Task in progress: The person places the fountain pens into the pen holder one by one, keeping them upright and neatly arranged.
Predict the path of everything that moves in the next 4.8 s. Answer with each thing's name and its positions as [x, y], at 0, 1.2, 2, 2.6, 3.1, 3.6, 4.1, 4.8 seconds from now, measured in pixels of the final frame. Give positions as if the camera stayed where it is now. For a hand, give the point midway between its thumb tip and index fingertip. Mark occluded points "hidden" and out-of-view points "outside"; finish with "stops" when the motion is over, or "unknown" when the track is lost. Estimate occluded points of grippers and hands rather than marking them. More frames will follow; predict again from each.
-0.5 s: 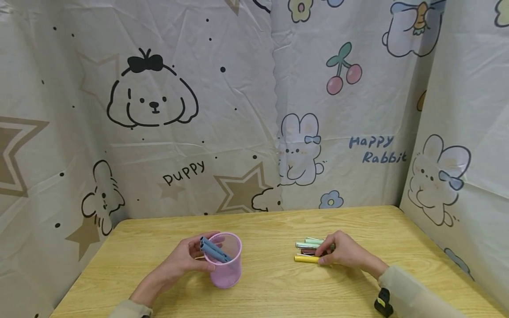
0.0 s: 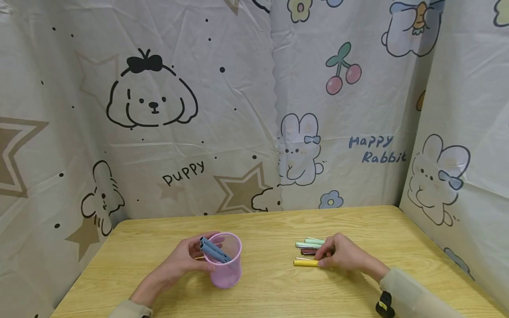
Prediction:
right hand: [314, 260] [315, 268] [310, 270] [309, 271] [309, 271] [308, 270] [308, 268] [304, 266]

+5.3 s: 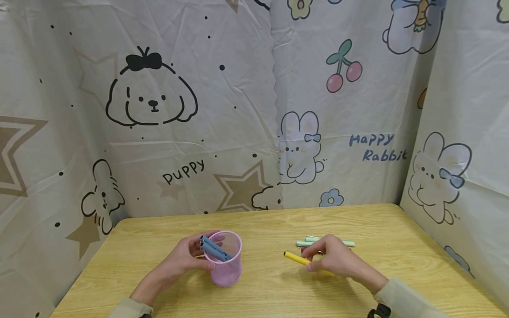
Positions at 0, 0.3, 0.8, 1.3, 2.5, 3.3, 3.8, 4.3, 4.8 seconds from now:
yellow fountain pen: [309, 263] [307, 261] [302, 258] [294, 254] [273, 247] [254, 237] [237, 230] [226, 232] [224, 237]
right hand: [301, 262] [299, 259] [294, 255] [287, 252] [268, 241] [250, 232] [234, 225] [223, 228] [222, 232]

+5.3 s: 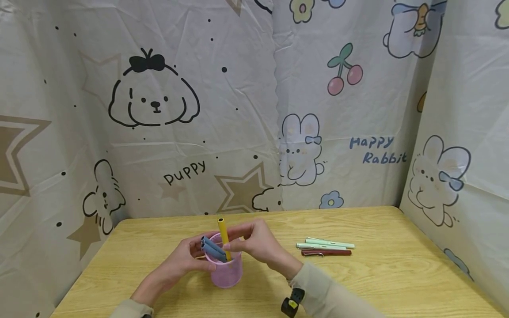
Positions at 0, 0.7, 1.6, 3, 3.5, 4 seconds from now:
yellow fountain pen: [226, 243] [225, 246] [217, 258] stops
right hand: [224, 239] [223, 244] [243, 248] [308, 256] [321, 258] [322, 253]

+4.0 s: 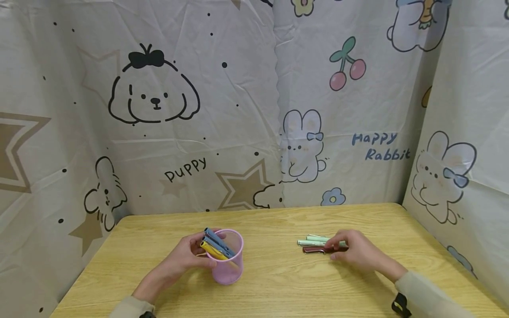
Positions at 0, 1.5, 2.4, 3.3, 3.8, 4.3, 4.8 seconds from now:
dark red fountain pen: [327, 249] [327, 257] [327, 263] stops
right hand: [324, 251] [322, 254] [321, 259] [320, 267] stops

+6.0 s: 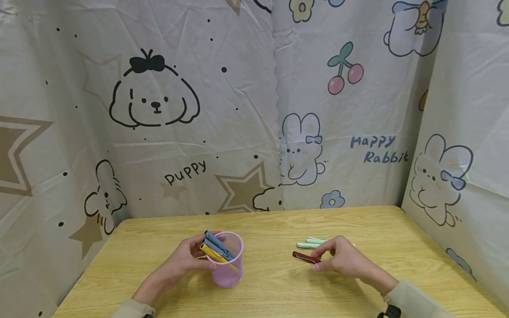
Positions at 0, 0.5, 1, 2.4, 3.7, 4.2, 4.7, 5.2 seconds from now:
dark red fountain pen: [317, 261] [312, 261] [305, 258] [276, 247] [238, 224] [231, 228] [230, 234] [230, 239]
right hand: [309, 261] [304, 258] [297, 255] [271, 244] [236, 221] [229, 224] [228, 230] [227, 234]

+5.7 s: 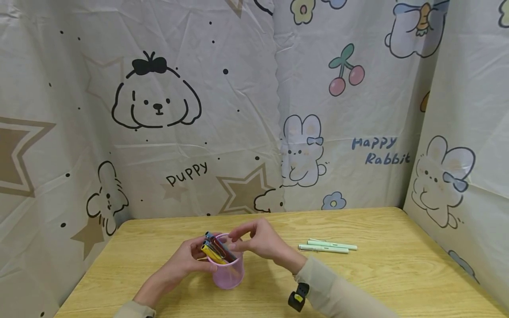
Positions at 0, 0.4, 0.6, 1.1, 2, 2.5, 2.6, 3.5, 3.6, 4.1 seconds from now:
right hand: [230, 240] [250, 246] [262, 248] [294, 256] [324, 257] [319, 248] stops

